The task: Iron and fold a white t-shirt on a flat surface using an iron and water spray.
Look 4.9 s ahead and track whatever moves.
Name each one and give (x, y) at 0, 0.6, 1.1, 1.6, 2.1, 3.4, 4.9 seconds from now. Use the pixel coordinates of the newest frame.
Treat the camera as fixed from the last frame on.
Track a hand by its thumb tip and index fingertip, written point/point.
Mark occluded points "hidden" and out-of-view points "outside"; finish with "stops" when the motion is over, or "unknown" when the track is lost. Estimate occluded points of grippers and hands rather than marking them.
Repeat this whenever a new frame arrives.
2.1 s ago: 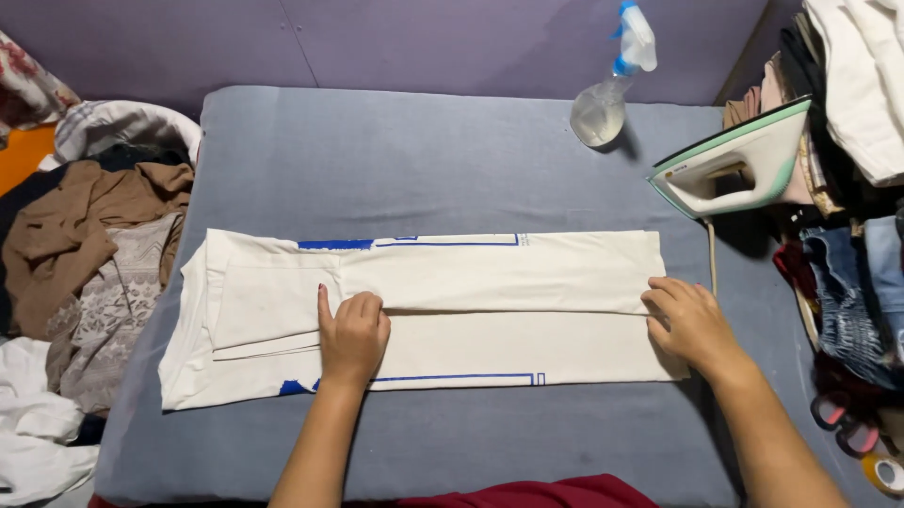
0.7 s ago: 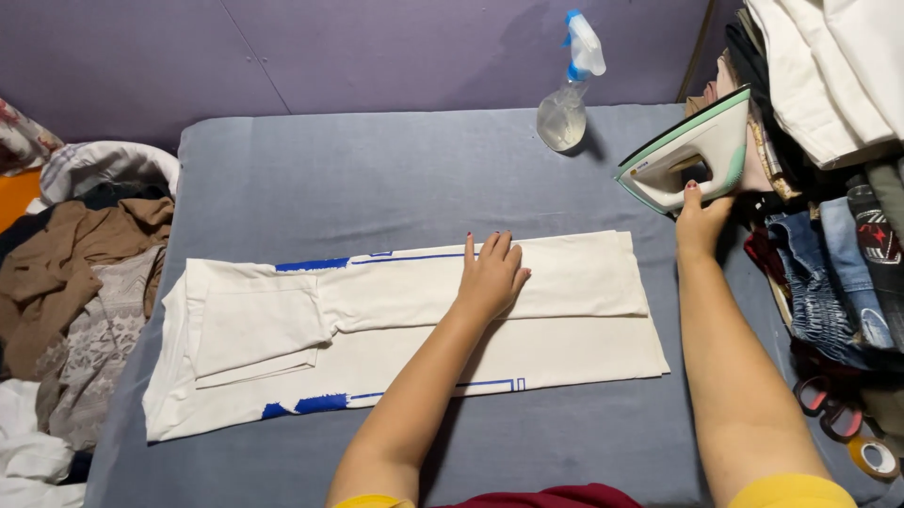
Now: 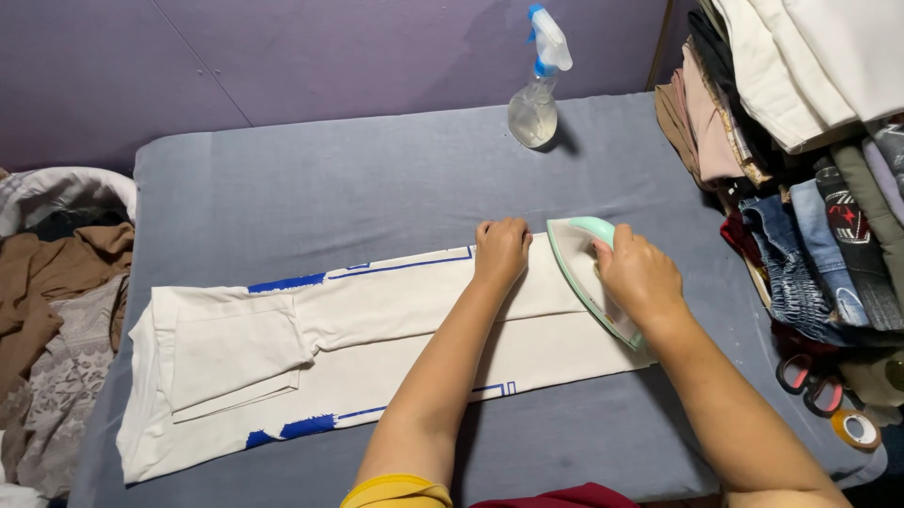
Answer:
white and mint green iron: (593, 275) (594, 274) (587, 285) (488, 290) (269, 358) (149, 333) (167, 402)
left hand: (529, 235)/(525, 237) (507, 242)/(497, 242) (463, 303)/(427, 268) (426, 316)/(380, 289) (204, 371)/(176, 365) (172, 381)/(140, 386) (164, 397)/(147, 389)
right hand: (598, 245)/(622, 248) (597, 249)/(618, 244) (597, 262)/(618, 253) (489, 256)/(516, 251) (287, 319)/(316, 297) (152, 292)/(181, 274) (193, 365)/(222, 339)

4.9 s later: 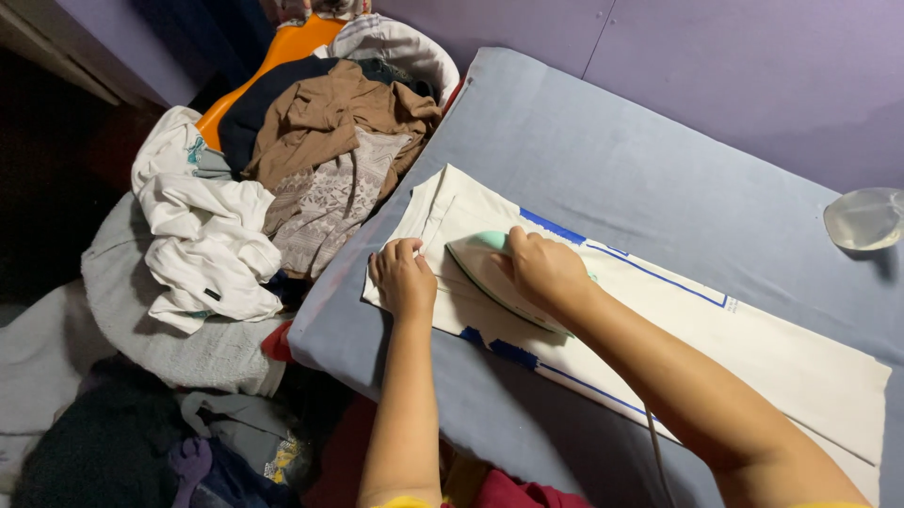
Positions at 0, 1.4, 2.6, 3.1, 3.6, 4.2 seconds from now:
white t-shirt with blue print: (636, 313) (636, 313) (636, 313) (636, 313) (636, 313) (618, 348)
white and mint green iron: (508, 279) (671, 362) outside outside outside outside
left hand: (420, 257)/(416, 244) (542, 262)/(520, 226) (736, 387)/(720, 327) (833, 478)/(826, 400) outside/(864, 439) (863, 480)/(863, 421)
right hand: (494, 255)/(522, 250) (645, 342)/(679, 332) outside outside outside (854, 447)/(894, 468)

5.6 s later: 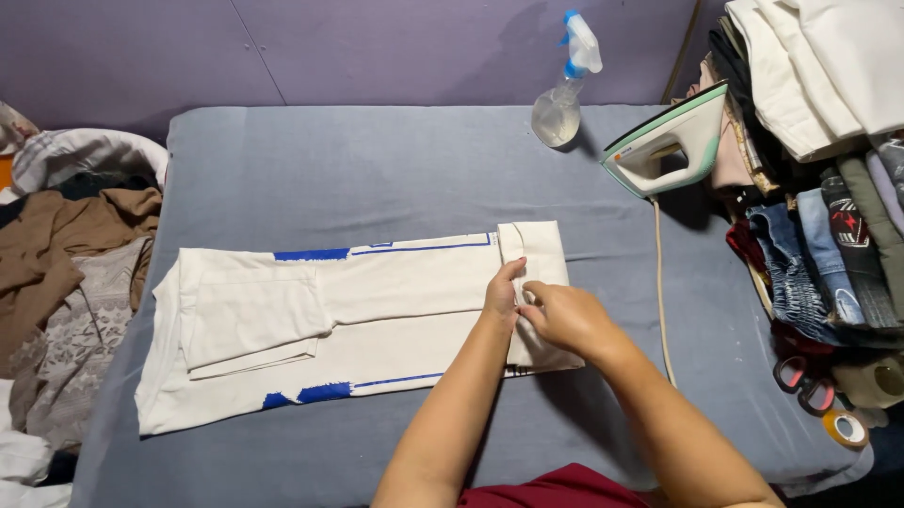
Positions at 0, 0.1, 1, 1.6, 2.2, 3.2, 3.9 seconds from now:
left hand: (519, 260)/(529, 260) (516, 263)/(522, 257) (571, 313)/(558, 284) (597, 490)/(611, 438) (569, 293)/(565, 288) (538, 210)/(531, 215) (499, 233)/(492, 231)
right hand: (524, 314)/(532, 296) (544, 282)/(543, 268) (584, 334)/(592, 296) (634, 413)/(629, 385) (621, 400)/(623, 398) (572, 360)/(570, 350) (522, 275)/(537, 241)

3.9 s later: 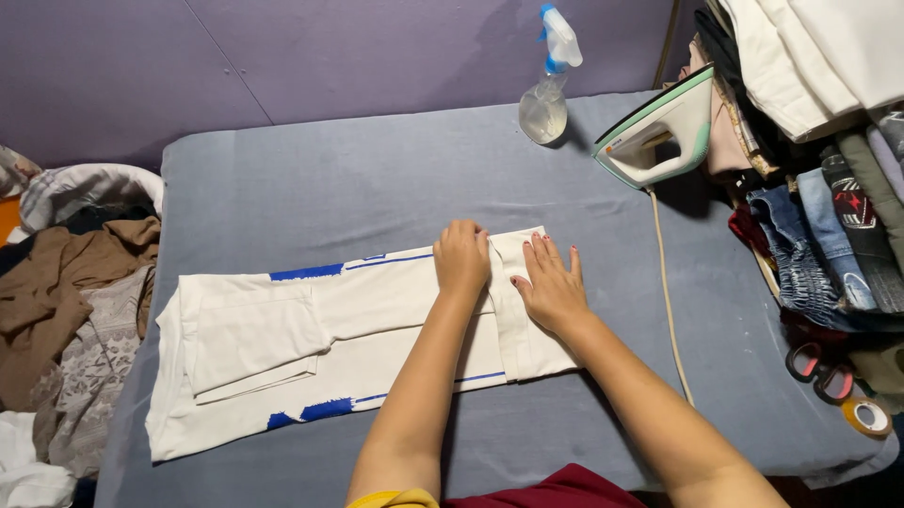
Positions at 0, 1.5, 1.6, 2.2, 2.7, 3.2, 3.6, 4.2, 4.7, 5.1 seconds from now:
white and mint green iron: (658, 135) (604, 255) (578, 301) (543, 282) (590, 305) (599, 263) (583, 265) (550, 301) (547, 349) (545, 388)
left hand: (491, 237)/(483, 236) (553, 378)/(545, 350) (542, 386)/(522, 338) (527, 387)/(513, 353) (530, 371)/(511, 342) (517, 300)/(503, 290) (486, 249)/(479, 239) (452, 252)/(455, 251) (484, 268)/(482, 260) (492, 285)/(484, 261)
right hand: (516, 279)/(530, 243) (617, 231)/(632, 216) (581, 265)/(594, 251) (538, 253)/(560, 244) (589, 272)/(613, 267) (597, 232)/(621, 224) (578, 237)/(603, 230) (552, 274)/(578, 263) (550, 337)/(568, 320) (542, 394)/(558, 375)

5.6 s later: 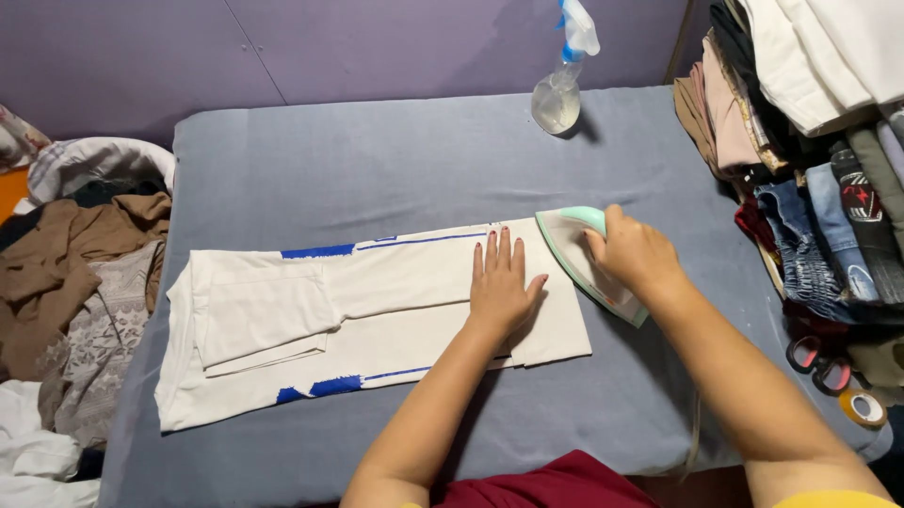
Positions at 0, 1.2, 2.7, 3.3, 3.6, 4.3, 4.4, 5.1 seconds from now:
white t-shirt with blue print: (376, 315) (376, 315) (236, 334) (241, 324) (252, 320) (248, 331) (249, 335) (255, 335)
white and mint green iron: (590, 261) (685, 114) stops
left hand: (540, 276)/(513, 238) (543, 270)/(515, 235) (190, 303)/(231, 267) (135, 334)/(171, 292) (129, 340)/(160, 298) (168, 387)/(139, 399) (172, 393)/(113, 418) (170, 340)/(158, 339)
right hand: (590, 233)/(617, 227) (616, 227)/(633, 210) (374, 284)/(371, 283) (372, 257)/(370, 259) (362, 257)/(361, 259) (345, 232)/(341, 219) (339, 238)/(341, 232) (343, 259)/(347, 256)

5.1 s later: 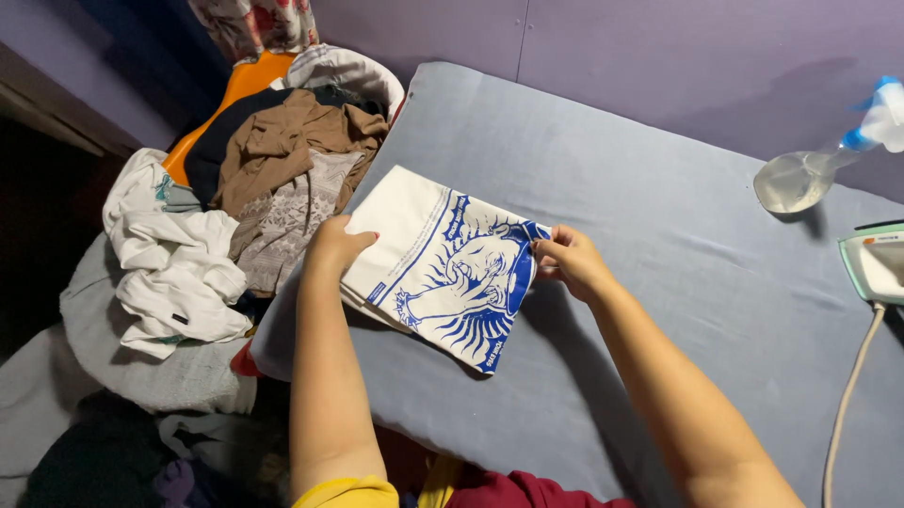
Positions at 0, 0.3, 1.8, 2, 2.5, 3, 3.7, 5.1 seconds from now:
white t-shirt with blue print: (442, 268) (548, 270) (663, 358) (663, 356) (657, 353) (669, 337) (659, 272) (661, 289)
left hand: (376, 237)/(362, 232) (488, 203)/(478, 187) (618, 285)/(586, 259) (615, 289)/(586, 262) (609, 296)/(573, 261) (618, 249)/(596, 238) (608, 333)/(583, 324) (632, 217)/(606, 213)
right hand: (537, 242)/(539, 241) (666, 304)/(663, 297) (727, 269)/(742, 260) (728, 273)/(729, 276) (725, 272)/(743, 273) (739, 262)/(736, 262) (737, 361)/(739, 355) (731, 238)/(744, 243)

